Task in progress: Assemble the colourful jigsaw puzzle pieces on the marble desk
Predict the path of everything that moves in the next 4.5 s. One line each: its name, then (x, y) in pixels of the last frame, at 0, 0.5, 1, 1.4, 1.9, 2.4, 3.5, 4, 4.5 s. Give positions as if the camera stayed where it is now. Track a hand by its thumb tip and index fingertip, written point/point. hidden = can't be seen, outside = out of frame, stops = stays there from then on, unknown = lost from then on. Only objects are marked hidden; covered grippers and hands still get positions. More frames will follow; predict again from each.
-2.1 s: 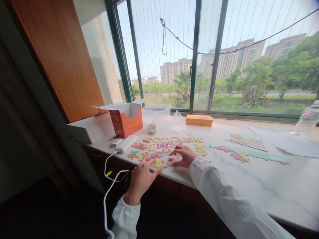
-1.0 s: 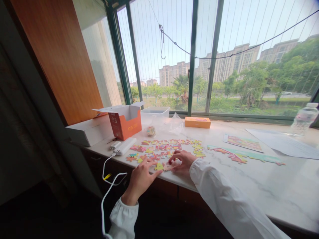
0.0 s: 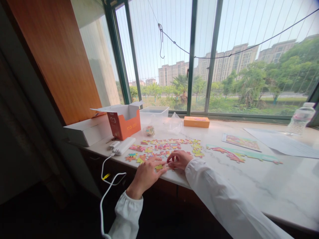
left hand: (167, 170)/(167, 164) (163, 168)/(162, 159) (161, 166)/(162, 159) (161, 166)/(162, 158) (164, 170)/(167, 165) (168, 171)/(169, 165) (172, 169)/(171, 167) (130, 164)/(131, 159) (132, 156)/(134, 149)
right hand: (168, 165)/(167, 162) (168, 165)/(167, 162) (170, 165)/(169, 161) (170, 165)/(170, 159) (170, 165)/(171, 160) (172, 165)/(172, 159) (173, 164)/(173, 160) (171, 158)/(173, 160) (171, 159)/(174, 161)

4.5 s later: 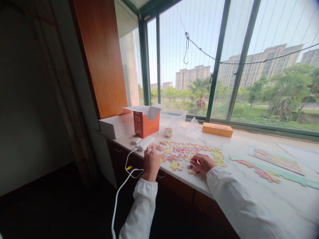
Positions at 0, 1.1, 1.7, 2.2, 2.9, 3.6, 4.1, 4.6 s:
left hand: (154, 152)/(156, 146) (157, 166)/(164, 160) (162, 166)/(164, 161) stops
right hand: (191, 162)/(192, 165) (172, 165)/(171, 161) (173, 165)/(171, 161) (173, 166)/(170, 162) stops

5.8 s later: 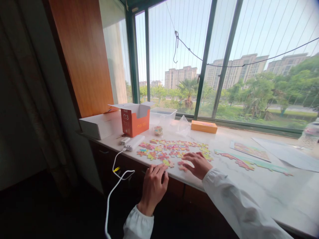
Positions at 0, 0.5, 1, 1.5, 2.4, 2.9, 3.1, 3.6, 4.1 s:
red jigsaw puzzle piece: (176, 147) (176, 147) (176, 147) (178, 145) (178, 140) (217, 145) (231, 149) (233, 157) (232, 157)
left hand: (166, 173)/(169, 168) (174, 177)/(177, 169) (175, 177)/(178, 169) (173, 144)/(172, 141) (178, 146)/(176, 139) (217, 152)/(214, 144) (232, 156)/(229, 148) (232, 160)/(233, 158) (231, 159)/(234, 158)
right hand: (182, 163)/(181, 161) (181, 169)/(180, 164) (179, 145)/(180, 145) (177, 146)/(179, 144) (178, 141)/(178, 138) (220, 145)/(217, 143) (236, 147)/(235, 148) (238, 159)/(237, 157) (237, 159)/(236, 157)

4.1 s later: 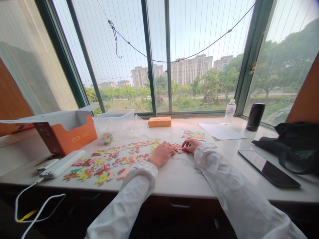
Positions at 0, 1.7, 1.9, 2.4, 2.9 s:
red jigsaw puzzle piece: (175, 150) (168, 151) stops
left hand: (175, 152)/(178, 150) (167, 151)/(169, 150) (164, 148)/(168, 143) (163, 150)/(170, 149) (159, 147)/(166, 143)

